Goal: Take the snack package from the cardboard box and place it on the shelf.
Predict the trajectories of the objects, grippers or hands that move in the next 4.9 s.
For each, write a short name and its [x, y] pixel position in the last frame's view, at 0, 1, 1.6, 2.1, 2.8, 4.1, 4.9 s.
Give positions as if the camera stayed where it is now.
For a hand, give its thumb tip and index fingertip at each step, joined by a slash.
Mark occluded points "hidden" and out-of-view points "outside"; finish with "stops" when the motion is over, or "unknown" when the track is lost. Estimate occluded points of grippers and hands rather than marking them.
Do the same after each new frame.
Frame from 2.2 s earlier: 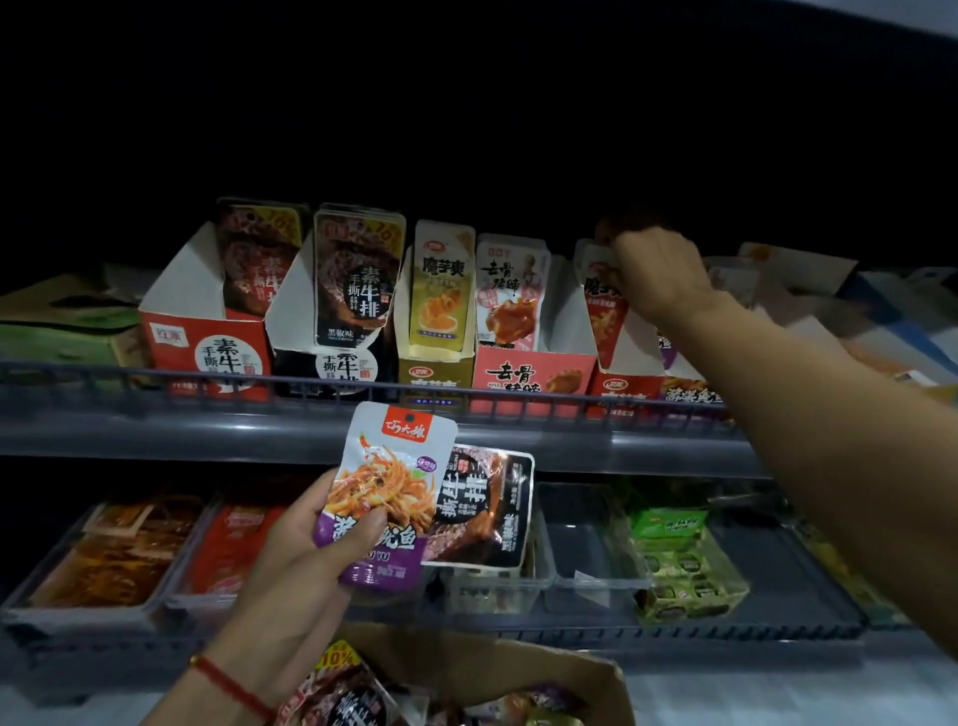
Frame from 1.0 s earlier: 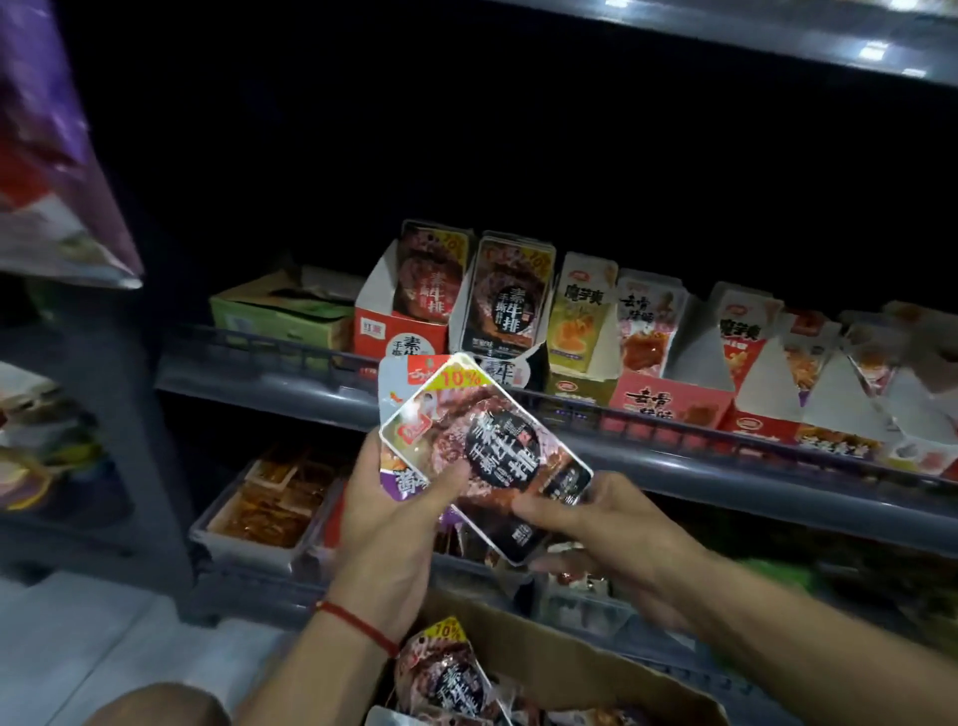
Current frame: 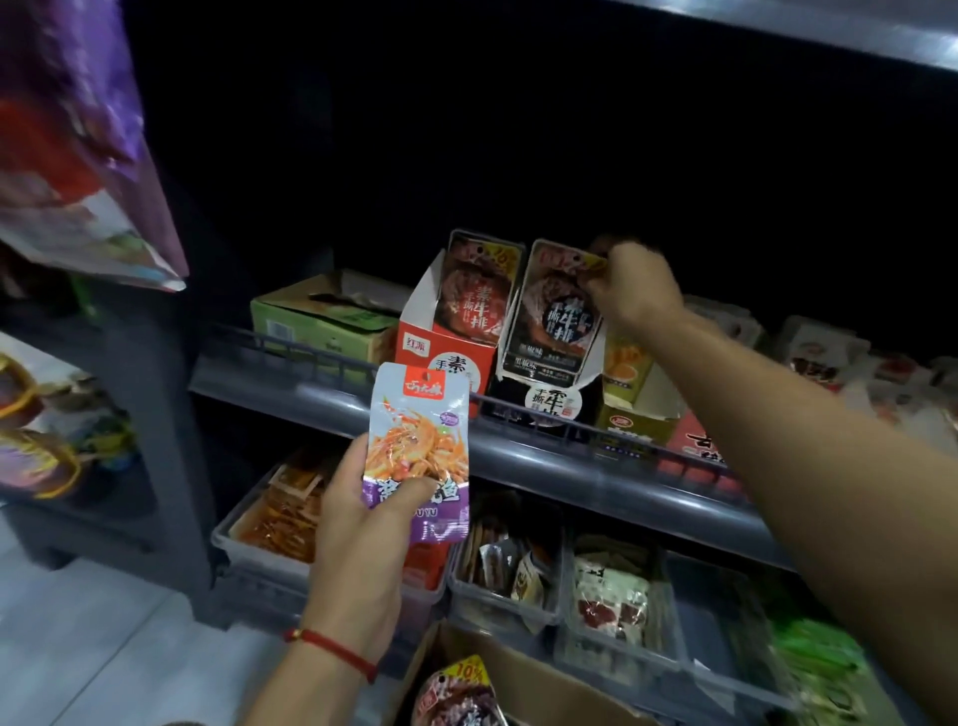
purple and white squid snack packet: [418, 452] [639, 552] outside [916, 434] [904, 423] [924, 444] [924, 444]
left hand: [431, 485]/[428, 436] [614, 595]/[604, 551] [797, 594]/[804, 548] [707, 577]/[731, 537] [644, 635]/[662, 591] outside outside/[522, 684]
right hand: [588, 275]/[592, 271] [675, 483]/[671, 512] outside [921, 390]/[908, 375] [948, 399]/[937, 358] outside [762, 721]/[753, 724]

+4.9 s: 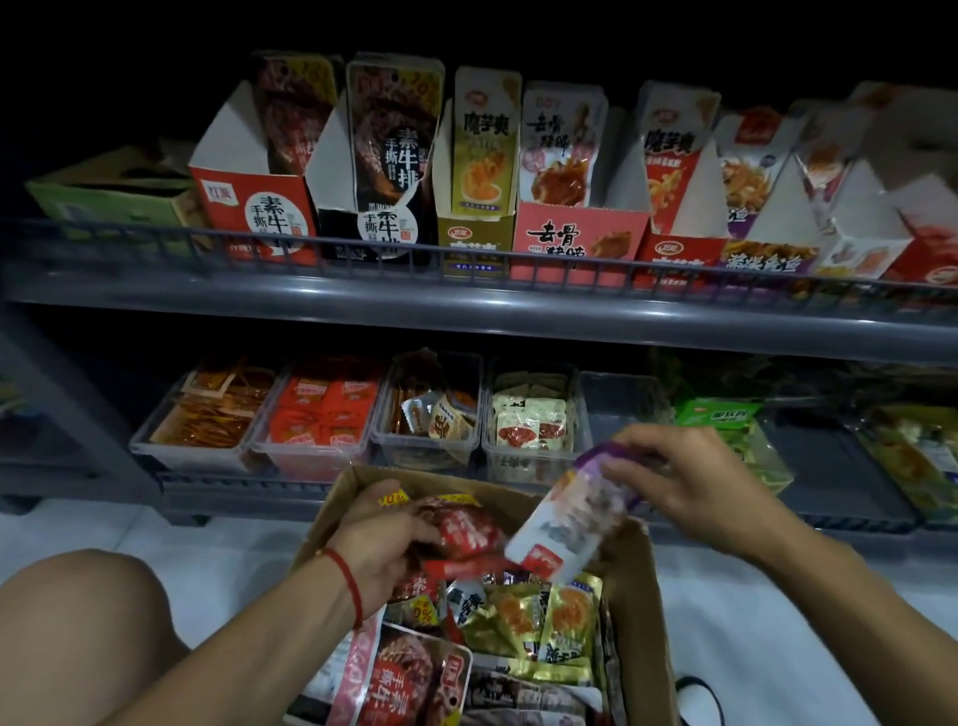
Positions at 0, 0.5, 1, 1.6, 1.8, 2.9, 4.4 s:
purple and white squid snack packet: [576, 512] [534, 500] [565, 465] [875, 96] [800, 137] [753, 170] [753, 170]
red vegetarian steak packet: [461, 536] [480, 523] [503, 449] [623, 300] [633, 275] [606, 269] [264, 116]
left hand: [445, 551]/[428, 494] [489, 477]/[524, 483] [538, 486]/[535, 413] [627, 315]/[630, 249] [641, 287]/[644, 219] [615, 274]/[602, 219] [286, 269]/[249, 165]
right hand: [606, 465]/[595, 469] [519, 592]/[509, 560] [595, 429]/[611, 371] outside [847, 81]/[854, 59] [650, 182]/[638, 175] [299, 75]/[287, 64]

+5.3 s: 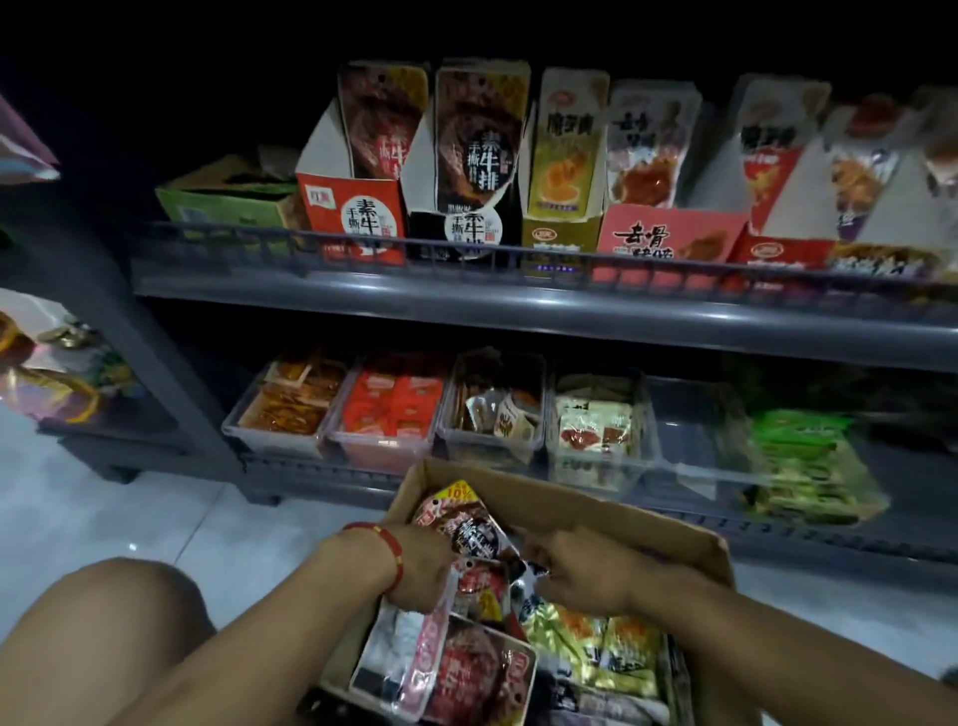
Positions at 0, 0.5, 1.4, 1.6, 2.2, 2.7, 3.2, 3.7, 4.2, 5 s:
black vegetarian steak packet: [464, 527] [465, 533] [506, 453] [515, 495] [499, 471] [500, 443] [425, 367] [307, 315] [308, 331] [340, 336]
red vegetarian steak packet: [485, 590] [472, 581] [618, 493] [635, 438] [562, 466] [581, 405] [497, 279] outside [367, 131] [374, 124]
left hand: [419, 574]/[419, 585] [423, 553]/[445, 539] [507, 425]/[498, 437] [495, 438]/[509, 453] [528, 468]/[517, 441] [486, 400]/[495, 393] [407, 328]/[402, 295] [204, 224]/[294, 268] [208, 229]/[278, 280] [257, 228]/[321, 279]
right hand: [534, 583]/[519, 548] [496, 559]/[493, 546] [687, 443]/[667, 446] [694, 462]/[670, 427] [639, 492]/[629, 464] [630, 430]/[626, 414] [570, 271]/[561, 254] outside [369, 87]/[374, 76] [292, 221]/[300, 213]

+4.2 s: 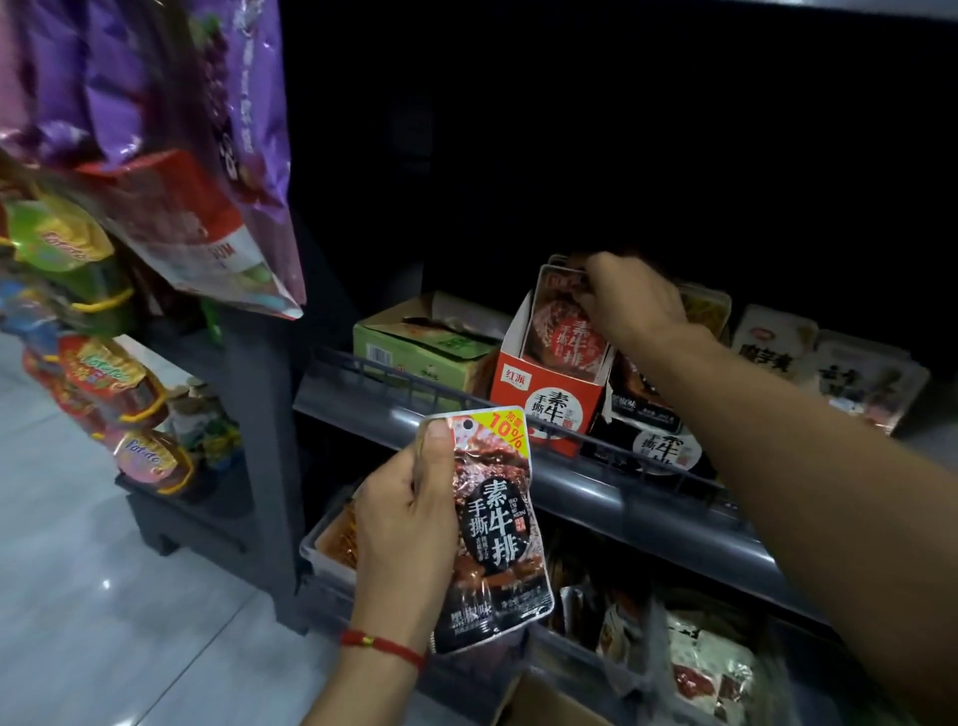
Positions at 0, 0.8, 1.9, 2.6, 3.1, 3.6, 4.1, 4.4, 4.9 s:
black vegetarian steak packet: [488, 527] [523, 545] [698, 316] [665, 353] [675, 357] stops
left hand: [444, 417]/[482, 473] [494, 430]/[529, 486] [509, 446]/[543, 464] [553, 489]/[571, 502] outside outside outside outside outside
right hand: [582, 287]/[585, 276] [531, 432]/[523, 411] [754, 253]/[746, 233] [702, 299]/[715, 294] outside outside outside outside outside

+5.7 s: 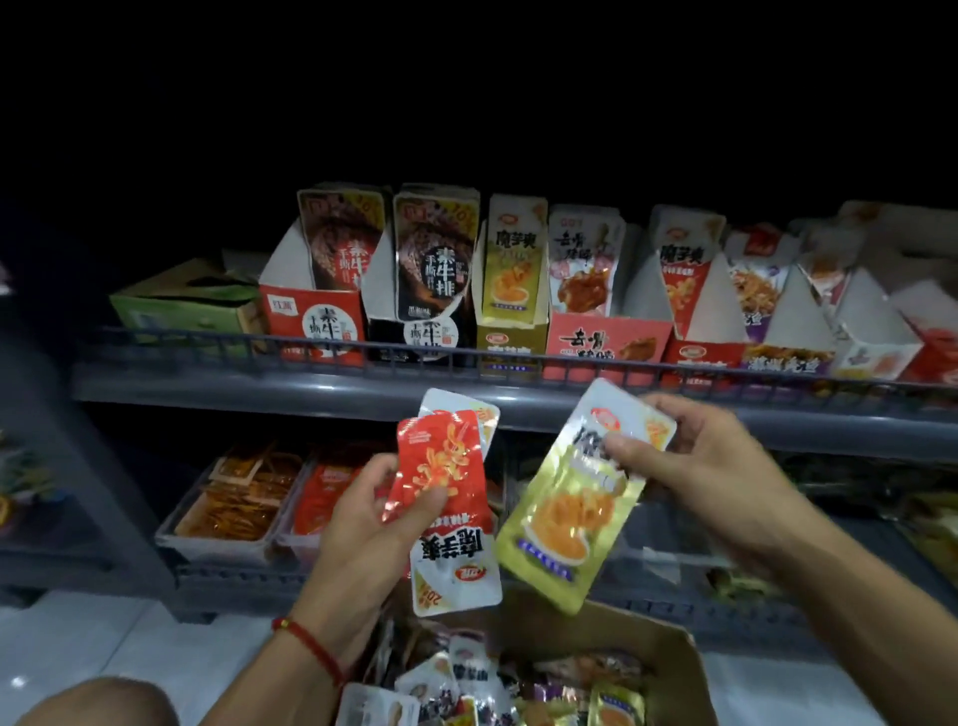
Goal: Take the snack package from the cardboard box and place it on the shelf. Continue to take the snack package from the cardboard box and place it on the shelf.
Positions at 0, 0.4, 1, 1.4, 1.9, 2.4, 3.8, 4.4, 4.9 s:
yellow konjac snack packet: [585, 494] [548, 206] [514, 253] stops
red konjac snack packet: [448, 509] [394, 451] [407, 450] [412, 446] [488, 489] [560, 561] [731, 347] [697, 271] [692, 271]
red konjac snack packet: [461, 410] [400, 354] [416, 355] [412, 399] [407, 452] [474, 534] hidden hidden hidden
left hand: [449, 491]/[437, 475] [391, 431]/[381, 428] [400, 423]/[392, 428] [409, 422]/[396, 426] [453, 471]/[440, 445] [480, 485]/[496, 507] [670, 473]/[649, 385] [608, 391]/[609, 329] [558, 433]/[570, 379]
right hand: [611, 448]/[604, 433] [569, 138]/[579, 129] [524, 211]/[516, 186] [511, 194]/[512, 176] [495, 489]/[500, 465] [569, 529]/[549, 500] [758, 342]/[750, 296] [691, 259]/[683, 212] [714, 235]/[711, 199]

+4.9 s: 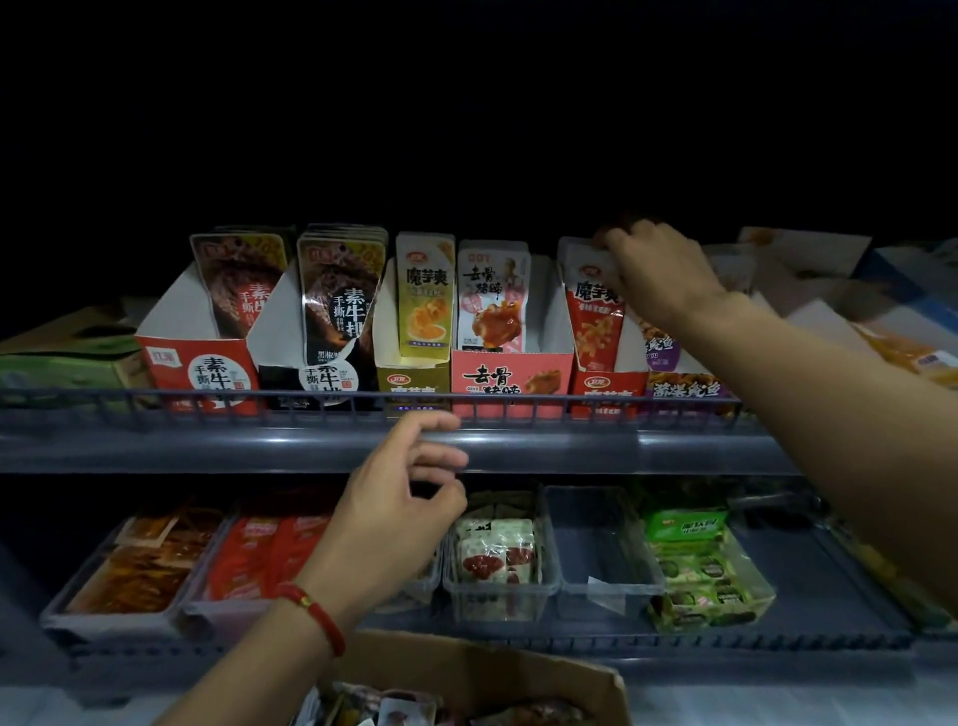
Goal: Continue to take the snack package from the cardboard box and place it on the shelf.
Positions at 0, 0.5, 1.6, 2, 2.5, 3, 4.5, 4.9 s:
black vegetarian steak packet: hidden hidden hidden [370, 716] [465, 675] [519, 676] [394, 579] [309, 237]
black vegetarian steak packet: hidden hidden hidden outside [369, 669] [405, 692] hidden hidden
left hand: [455, 484]/[462, 428] [400, 554]/[414, 497] outside [345, 669]/[327, 629] [375, 682]/[393, 655] outside/[424, 637] [374, 632]/[379, 556] [240, 497]/[205, 455]
right hand: [616, 270]/[610, 236] [626, 284]/[614, 238] outside [410, 662]/[414, 661] [504, 586]/[507, 603] [530, 595]/[524, 593] [406, 561]/[415, 522] [322, 229]/[328, 198]

